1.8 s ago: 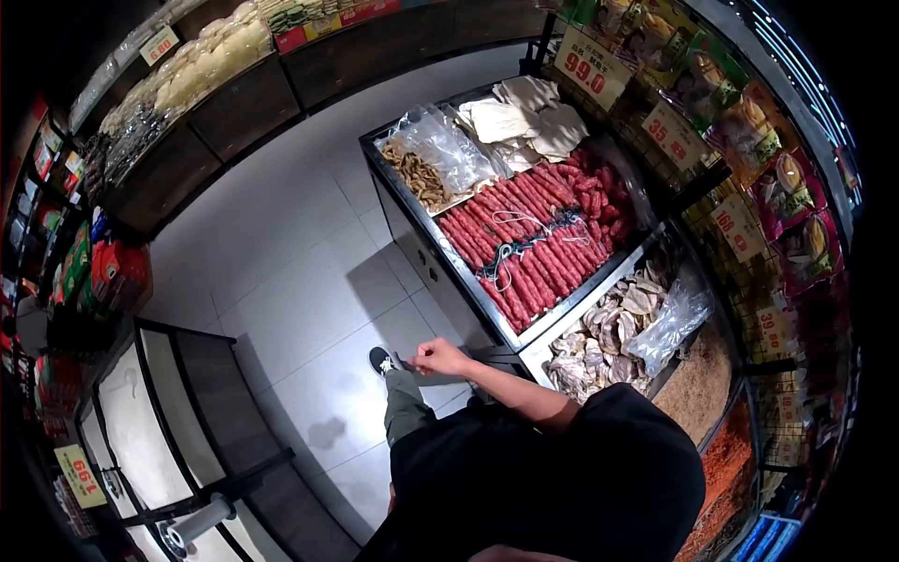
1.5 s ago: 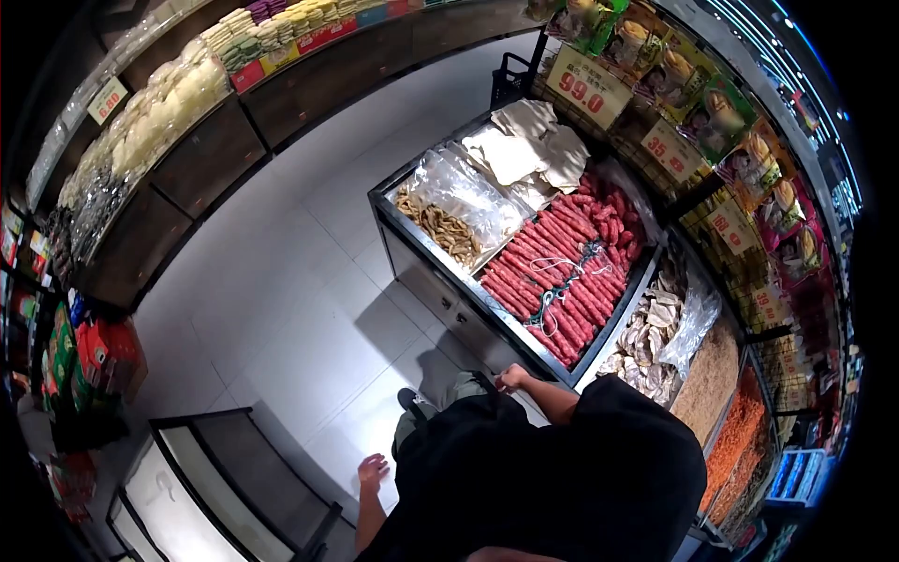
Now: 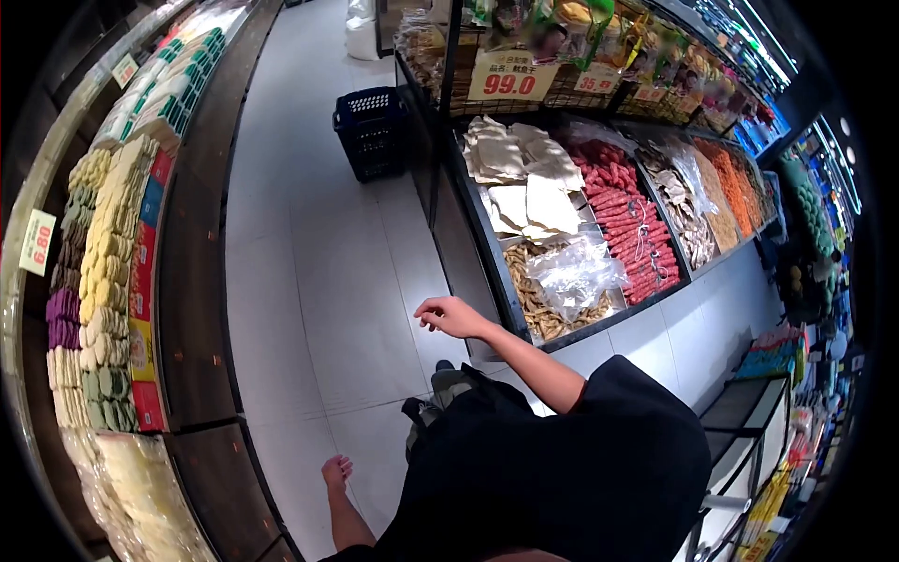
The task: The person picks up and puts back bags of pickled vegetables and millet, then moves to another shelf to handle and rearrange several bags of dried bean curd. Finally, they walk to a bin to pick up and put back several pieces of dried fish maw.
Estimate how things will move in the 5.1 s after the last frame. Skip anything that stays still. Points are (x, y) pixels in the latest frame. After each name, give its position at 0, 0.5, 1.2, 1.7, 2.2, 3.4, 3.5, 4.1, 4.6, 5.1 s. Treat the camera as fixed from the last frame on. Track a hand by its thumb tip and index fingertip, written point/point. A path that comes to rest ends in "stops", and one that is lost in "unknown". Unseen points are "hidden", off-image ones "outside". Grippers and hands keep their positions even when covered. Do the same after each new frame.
clear bag of pickled vegetables: (503, 20) (503, 20) (508, 8) outside (536, 31) (380, 148) (381, 145) (400, 142) (420, 111) (402, 109)
green and white millet pepper bag: hidden hidden outside outside outside outside outside outside (446, 122) (413, 140)
left hand: (338, 458)/(342, 455) (342, 338)/(347, 338) (339, 281)/(343, 286) (355, 212)/(361, 216) (374, 231)/(378, 237) (366, 162)/(378, 164) (367, 161)/(379, 163) (386, 160)/(398, 162) (415, 151)/(429, 156) (400, 153)/(410, 157)
right hand: (425, 318)/(418, 318) (484, 142)/(481, 131) (520, 59)/(505, 45) (543, 52)/(540, 43) (559, 108)/(550, 89) (517, 35)/(509, 30) (524, 33)/(512, 26) (582, 45)/(575, 32) (452, 139)/(452, 139) (468, 99)/(474, 101)

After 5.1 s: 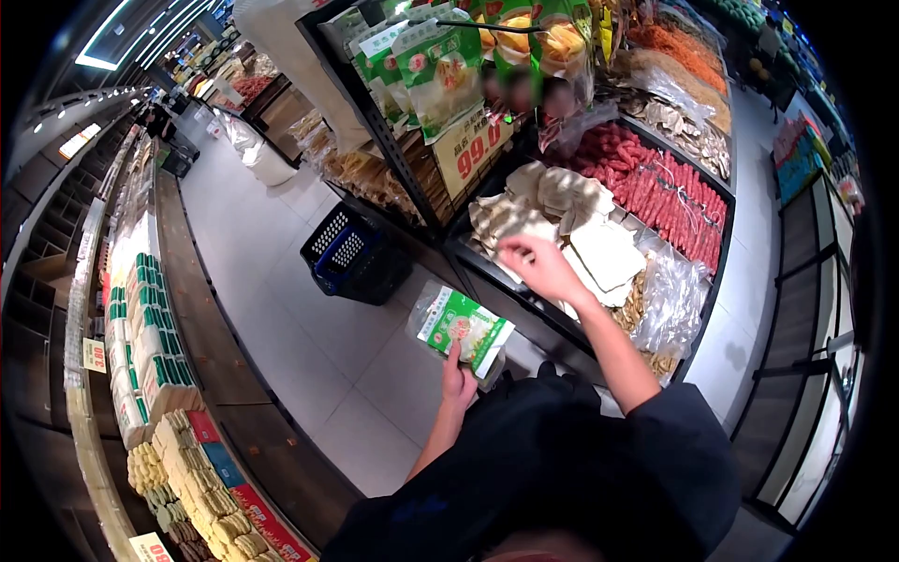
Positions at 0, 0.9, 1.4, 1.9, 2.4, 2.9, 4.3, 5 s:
clear bag of pickled vegetables: (424, 308) (431, 301) (435, 297) (425, 307) (400, 329) (404, 334) (425, 303) (417, 306)
green and white millet pepper bag: (442, 73) (624, 100) (500, 297) (468, 330) (445, 346) (447, 349) (460, 332) (461, 330)
green and white millet pepper bag: (388, 70) (388, 70) (388, 70) (388, 70) (388, 70) (561, 105) (493, 296) (573, 92)
right hand: (503, 260)/(503, 247) (669, 147)/(635, 105) (515, 309)/(508, 300) (492, 342)/(503, 344) (467, 111)/(440, 105) (607, 126)/(573, 89) (513, 301)/(512, 294) (630, 120)/(599, 92)

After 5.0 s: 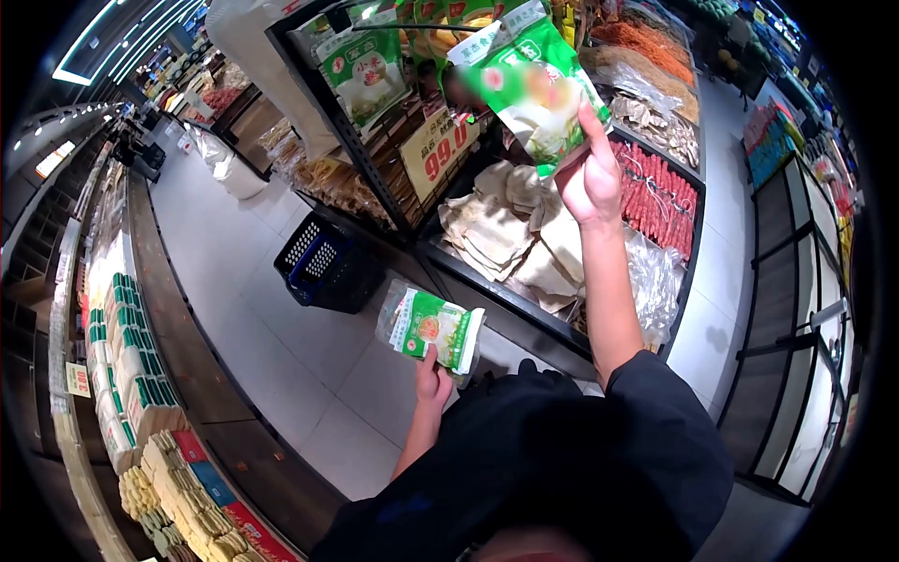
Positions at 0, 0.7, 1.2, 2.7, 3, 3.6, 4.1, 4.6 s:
green and white millet pepper bag: (437, 330) (431, 334) (425, 339) (558, 172) (548, 90) (469, 88) (373, 73) (373, 73)
green and white millet pepper bag: (534, 87) (404, 77) (370, 73) (370, 73) (370, 73) (370, 73) hidden hidden
right hand: (591, 111)/(560, 86) (445, 76)/(431, 68) (449, 320)/(441, 295) (620, 216)/(623, 195) (616, 141)/(618, 118) (543, 123)/(545, 102) (454, 225)/(445, 199) (466, 369)/(459, 319)

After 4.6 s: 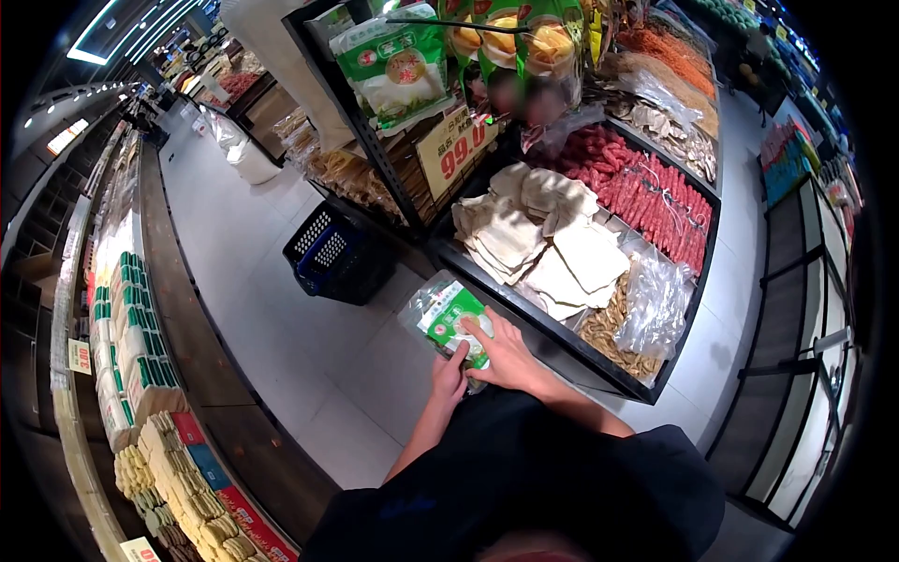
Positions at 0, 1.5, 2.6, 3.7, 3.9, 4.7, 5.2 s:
clear bag of pickled vegetables: (417, 306) (438, 334) (466, 303) (539, 86) (539, 85) (442, 79) (471, 70)
green and white millet pepper bag: hidden (490, 91) (418, 70) (418, 70) (418, 70) (418, 70) hidden
left hand: (463, 344)/(460, 329) (436, 348)/(439, 336) (479, 340)/(480, 322) (465, 341)/(472, 327) (462, 340)/(470, 327) (468, 342)/(475, 329) (428, 432)/(432, 430)
right hand: (470, 373)/(467, 323) (496, 163)/(502, 84) (478, 360)/(487, 297) (547, 172)/(569, 97) (546, 172)/(567, 99) (453, 147)/(456, 75) (507, 374)/(508, 375)

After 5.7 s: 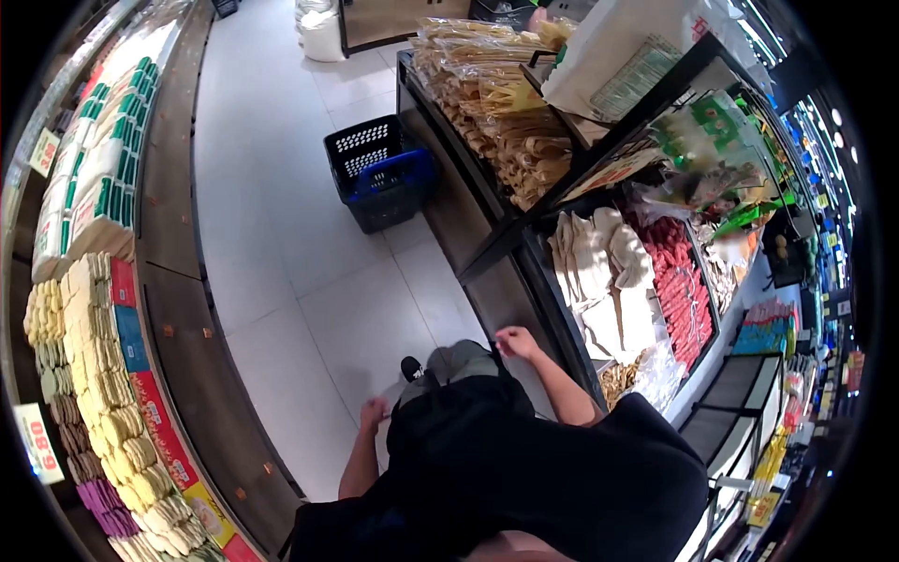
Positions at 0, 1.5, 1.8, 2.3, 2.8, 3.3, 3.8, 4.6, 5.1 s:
left hand: (380, 400)/(384, 398) (216, 191)/(220, 196) (254, 95)/(258, 100) (288, 43)/(288, 47) (332, 8)/(334, 10) (371, 1)/(373, 5) (384, 1)/(388, 4) (425, 6)/(426, 8) (435, 15)/(436, 19)
right hand: (501, 339)/(495, 340) (339, 149)/(337, 153) (314, 164)/(313, 167) (325, 43)/(327, 48) (341, 23)/(347, 27) (353, 11)/(355, 15) (364, 13)/(365, 18) (387, 27)/(388, 33) (395, 21)/(399, 27)

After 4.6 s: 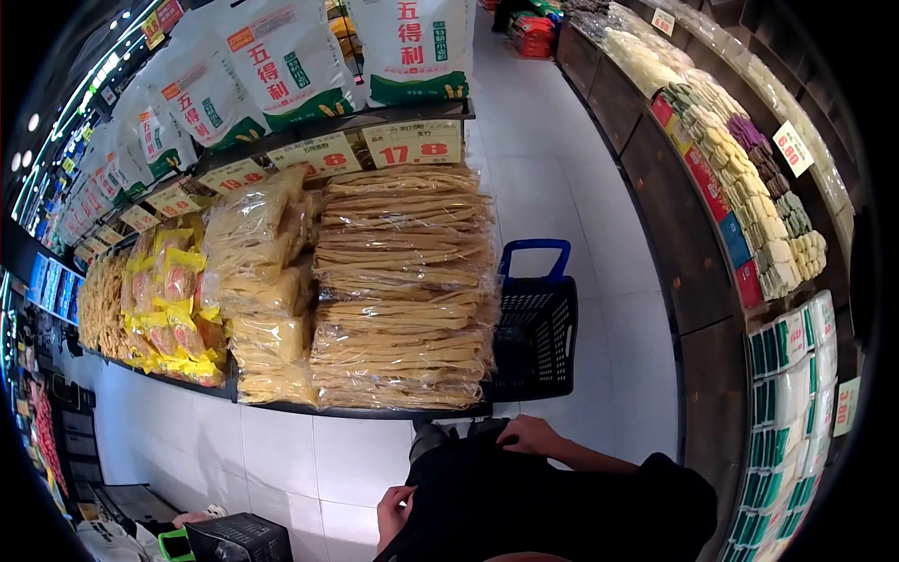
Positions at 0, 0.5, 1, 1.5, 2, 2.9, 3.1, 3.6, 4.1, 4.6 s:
left hand: (412, 495)/(413, 489) (408, 460)/(409, 454) (439, 456)/(442, 449) (445, 455)/(445, 452) (435, 452)/(438, 447) (424, 457)/(428, 453) stops
right hand: (504, 450)/(501, 442) (486, 461)/(480, 451) (487, 468)/(481, 455) (487, 461)/(485, 450) (491, 460)/(489, 453) (517, 459)/(513, 445) outside unknown

